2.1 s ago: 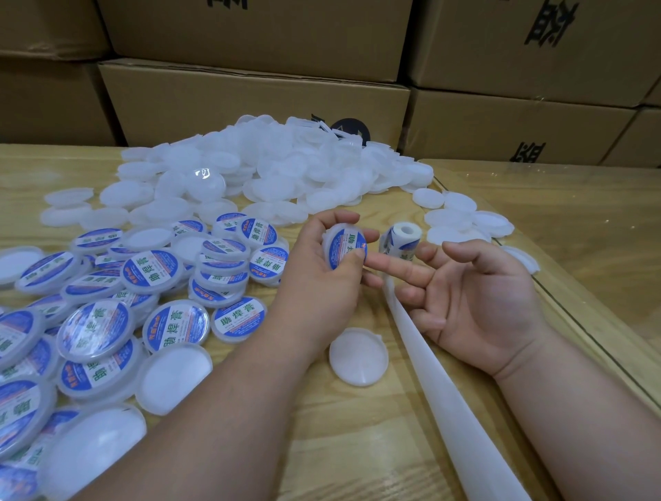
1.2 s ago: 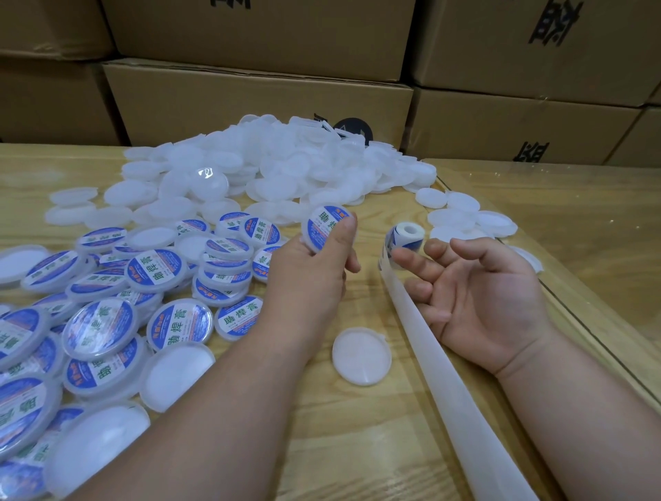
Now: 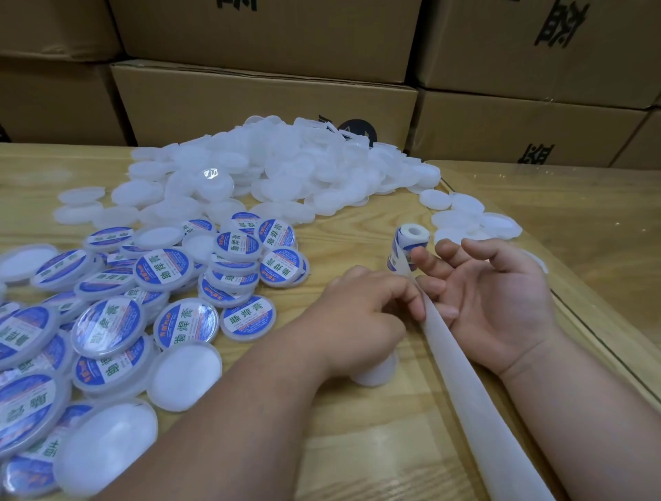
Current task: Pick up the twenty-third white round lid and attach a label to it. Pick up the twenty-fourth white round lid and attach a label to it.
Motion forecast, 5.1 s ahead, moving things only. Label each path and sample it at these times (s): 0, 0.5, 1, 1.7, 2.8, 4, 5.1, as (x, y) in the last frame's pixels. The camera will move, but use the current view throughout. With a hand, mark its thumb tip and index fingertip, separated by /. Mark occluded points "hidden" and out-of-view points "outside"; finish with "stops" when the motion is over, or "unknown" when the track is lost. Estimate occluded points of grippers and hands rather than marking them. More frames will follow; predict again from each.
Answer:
white round lid: (374, 369) (383, 342) (392, 319) (392, 296) (371, 267) (403, 295) (377, 269)
label roll with white backing strip: (410, 246) (411, 245) (411, 244) (412, 242) (413, 240) (450, 238) (451, 239)
round blue label: hidden hidden hidden hidden hidden (418, 279) (408, 265)
left hand: (390, 328)/(425, 321) (403, 320)/(432, 308) (409, 329)/(432, 289) (412, 307)/(420, 266) (421, 262)/(406, 238) (416, 316)/(456, 258) (413, 268)/(403, 230)
right hand: (457, 250)/(441, 255) (485, 246)/(479, 249) (438, 252)/(437, 266) (434, 244)/(434, 263) (419, 308)/(394, 300) (427, 272)/(402, 254) (408, 263)/(402, 274)

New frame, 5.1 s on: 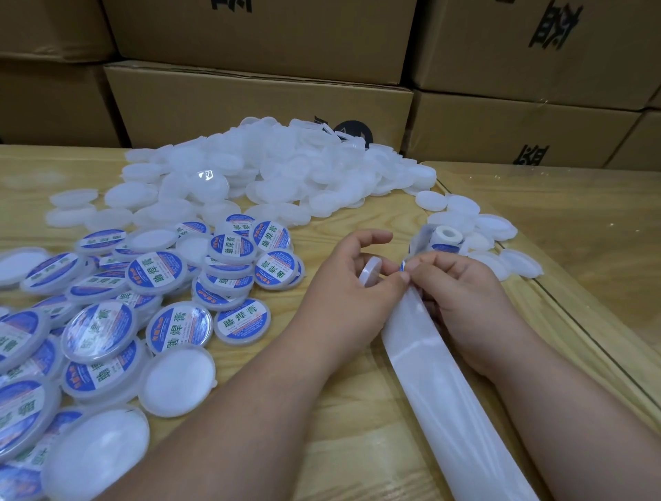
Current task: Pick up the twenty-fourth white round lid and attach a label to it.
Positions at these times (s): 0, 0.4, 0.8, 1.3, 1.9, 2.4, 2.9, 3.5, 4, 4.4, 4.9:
white round lid: (370, 272) (333, 256) (332, 258) (346, 266) (350, 280) (351, 276) (360, 263) (366, 267) (366, 266) (362, 263) (349, 253)
round blue label: (403, 267) (373, 262) (375, 251) (385, 271) (381, 259) (390, 246) (399, 248) (371, 266) (373, 268) (363, 263) (350, 252)
left hand: (408, 270)/(397, 232) (359, 260)/(373, 233) (354, 259)/(375, 243) (369, 256)/(386, 249) (362, 254)/(377, 246) (349, 232)/(374, 233) (348, 235)/(374, 229) (357, 241)/(378, 236) (375, 244)/(380, 237) (371, 276)/(375, 233) (373, 258)/(355, 222)
right hand: (403, 265)/(397, 276) (420, 274)/(415, 291) (408, 272)/(411, 262) (404, 266)/(408, 257) (407, 275)/(399, 256) (407, 258)/(420, 239) (414, 251)/(422, 237) (392, 267)/(404, 247) (392, 271)/(402, 251) (395, 263)/(403, 249) (409, 254)/(409, 252)

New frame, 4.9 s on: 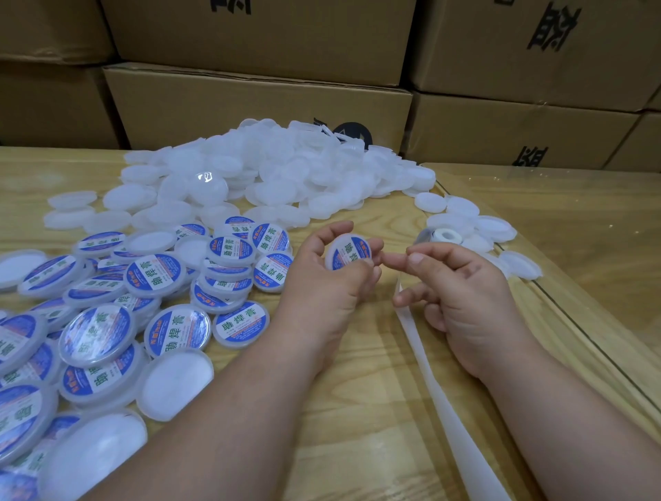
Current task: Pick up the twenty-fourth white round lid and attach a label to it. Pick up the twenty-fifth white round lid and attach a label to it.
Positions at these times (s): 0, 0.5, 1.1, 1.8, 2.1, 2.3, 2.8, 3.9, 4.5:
white round lid: (348, 255) (345, 246) (276, 237) (314, 268) stops
label roll with white backing strip: (445, 241) (444, 241) (440, 242) (442, 247) (448, 248) (453, 247) (465, 245) (457, 247) (460, 252)
round blue label: (349, 254) (346, 246) (276, 236) (314, 266) stops
bunch of plain white lids: hidden hidden hidden hidden hidden hidden hidden (395, 202) (380, 214)
left hand: (373, 261)/(355, 225) (331, 216)/(371, 227) (290, 222)/(323, 234) (362, 250)/(385, 249) (393, 297)/(426, 258) (385, 280)/(412, 234) (456, 219)/(446, 181) (416, 189)/(383, 164) (424, 235)/(406, 217)
right hand: (408, 257)/(409, 254) (417, 255)/(414, 257) (421, 253)/(417, 257) (438, 252)/(434, 266) (467, 246)/(464, 258) (480, 249)/(476, 248) (463, 241)/(495, 222) (444, 253)/(466, 232) (439, 247)/(454, 233)

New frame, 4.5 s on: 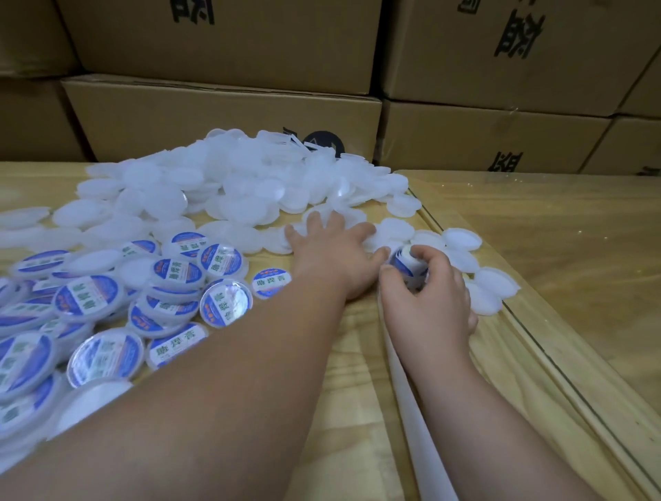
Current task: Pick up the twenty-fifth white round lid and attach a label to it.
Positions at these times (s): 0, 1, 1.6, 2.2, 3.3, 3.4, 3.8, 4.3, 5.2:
white round lid: hidden hidden hidden hidden (318, 296) (317, 295) (322, 297) (283, 279) (287, 281)
label roll with white backing strip: (409, 267) (414, 270) (412, 273) (407, 275) (393, 270) (393, 270) (392, 269) (384, 274) hidden
round blue label: hidden hidden hidden hidden hidden hidden (353, 288) (317, 275) (330, 272)
bunch of plain white lids: (341, 225) (353, 250) stops
left hand: (383, 247)/(369, 228) (348, 274)/(317, 240) (323, 320)/(280, 262) (350, 326)/(345, 319) (350, 286)/(346, 260) (342, 282)/(342, 260) (351, 287)/(354, 271) (301, 269)/(315, 258) (304, 271)/(325, 268)
right hand: (390, 261)/(409, 246) (393, 278)/(409, 254) (387, 283)/(410, 253) (381, 293)/(399, 283) (357, 295)/(344, 296) (354, 297)/(342, 298) (351, 294)/(345, 291) (365, 307)/(353, 275) (349, 282)/(345, 260)

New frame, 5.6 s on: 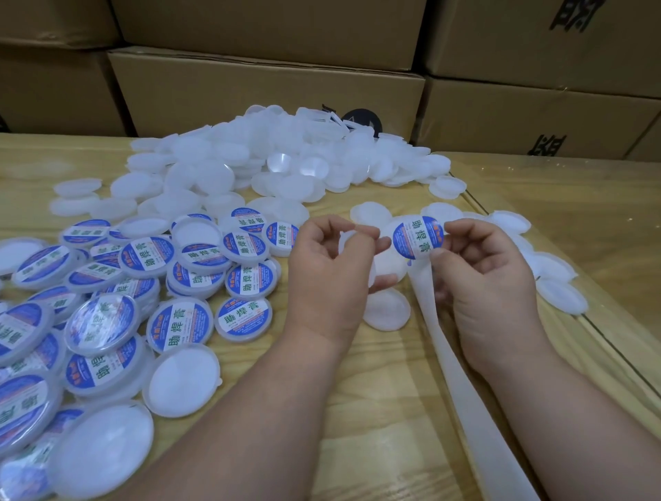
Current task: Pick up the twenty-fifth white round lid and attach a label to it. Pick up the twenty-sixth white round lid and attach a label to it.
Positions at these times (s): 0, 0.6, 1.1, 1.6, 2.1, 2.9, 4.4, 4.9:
white round lid: (357, 256) (369, 251) (383, 254) (380, 251) (367, 244) (322, 221) (289, 269) (289, 269)
white round lid: (386, 309) (386, 309) (386, 309) (386, 309) (386, 309) (386, 309) hidden (391, 260)
round blue label: (417, 237) (388, 253) (390, 254) (384, 251) (369, 244) (322, 220) (289, 268) (289, 268)
left hand: (368, 237)/(356, 225) (359, 249)/(382, 216) (374, 231)/(399, 222) (388, 245)/(401, 219) (386, 249)/(380, 209) (345, 213)/(367, 214) (411, 303)/(394, 246) (411, 251)/(395, 226)
right hand: (433, 252)/(444, 228) (414, 258)/(424, 232) (408, 263)/(420, 236) (407, 257)/(423, 228) (422, 253)/(422, 231) (488, 248)/(479, 248) (419, 265)/(424, 280) (429, 273)/(432, 287)

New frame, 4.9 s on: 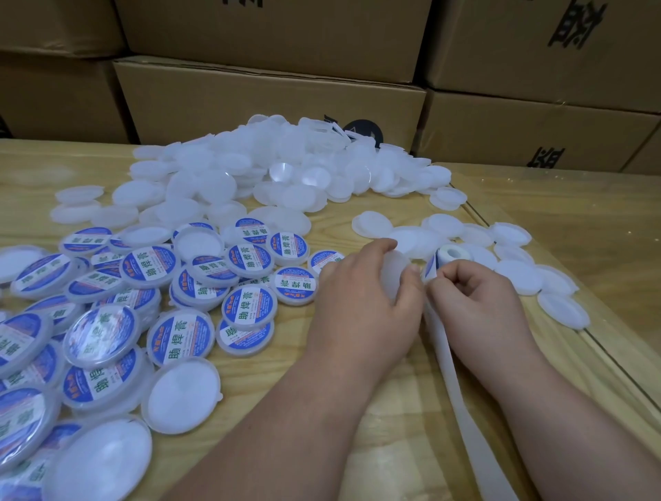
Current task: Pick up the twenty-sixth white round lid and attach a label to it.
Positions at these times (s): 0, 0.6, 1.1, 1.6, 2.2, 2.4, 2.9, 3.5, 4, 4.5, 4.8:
white round lid: (395, 275) (386, 276) (386, 278) (382, 275) (375, 271) (363, 265) (330, 254) (341, 256) (347, 257) (357, 270) (367, 250)
label roll with white backing strip: (448, 260) (450, 259) (450, 259) (451, 259) (448, 259) (441, 264) (438, 261) (429, 272) stops
round blue label: hidden hidden hidden hidden (396, 264) (385, 259) (368, 265) (387, 261) (398, 263) (424, 247) (414, 249)
left hand: (414, 265)/(398, 239) (403, 275)/(409, 263) (416, 273)/(415, 261) (406, 272)/(413, 261) (392, 265)/(402, 255) (377, 264)/(391, 252) (351, 258)/(360, 235) (362, 261)/(371, 237) (368, 267)/(381, 250) (345, 250)/(356, 241) (356, 224)/(383, 214)
right hand: (431, 286)/(434, 301) (425, 293)/(430, 306) (411, 286)/(403, 289) (412, 305)/(394, 293) (428, 307)/(404, 270) (435, 308)/(410, 267) (438, 306)/(416, 269) (430, 276)/(414, 265) (420, 280)/(412, 264) (436, 259)/(450, 246) (435, 257)/(450, 236)

